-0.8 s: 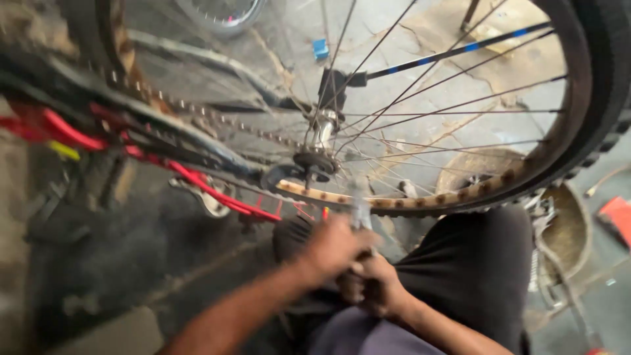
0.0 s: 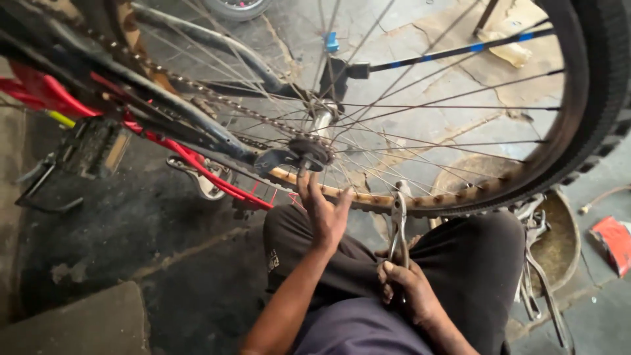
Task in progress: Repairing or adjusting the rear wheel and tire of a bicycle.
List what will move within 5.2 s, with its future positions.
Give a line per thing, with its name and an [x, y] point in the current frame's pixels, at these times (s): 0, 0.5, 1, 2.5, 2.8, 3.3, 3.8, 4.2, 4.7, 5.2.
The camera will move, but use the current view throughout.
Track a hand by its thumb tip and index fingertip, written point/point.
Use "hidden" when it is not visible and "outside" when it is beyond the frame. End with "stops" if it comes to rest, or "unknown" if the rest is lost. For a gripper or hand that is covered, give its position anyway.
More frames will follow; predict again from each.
metal locking pliers: [398, 239] [394, 235] [406, 238] [361, 200] [359, 201] [354, 203] [353, 201] [363, 209] [361, 247] [358, 253]
left hand: [350, 191]/[313, 170] [341, 185]/[301, 172] [364, 184]/[331, 170] [360, 191]/[364, 181] [358, 188]/[363, 180] [358, 218]/[372, 212] [367, 220]/[361, 223] [345, 202]/[324, 178] [336, 189]/[301, 169] [344, 189]/[301, 170]
right hand: [388, 265]/[377, 253] [382, 267]/[375, 256] [382, 279]/[382, 242] [353, 240]/[369, 201] [350, 239]/[366, 200] [343, 239]/[345, 233] [341, 249]/[343, 249] [349, 249]/[344, 226] [360, 269]/[354, 259] [357, 272]/[349, 262]

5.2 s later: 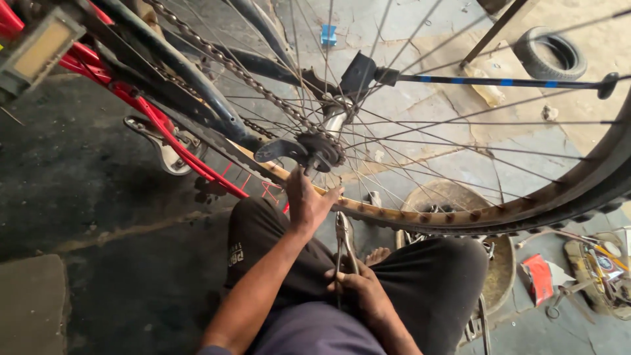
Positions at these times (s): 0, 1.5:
left hand: [342, 191]/[304, 163] [374, 200]/[331, 166]

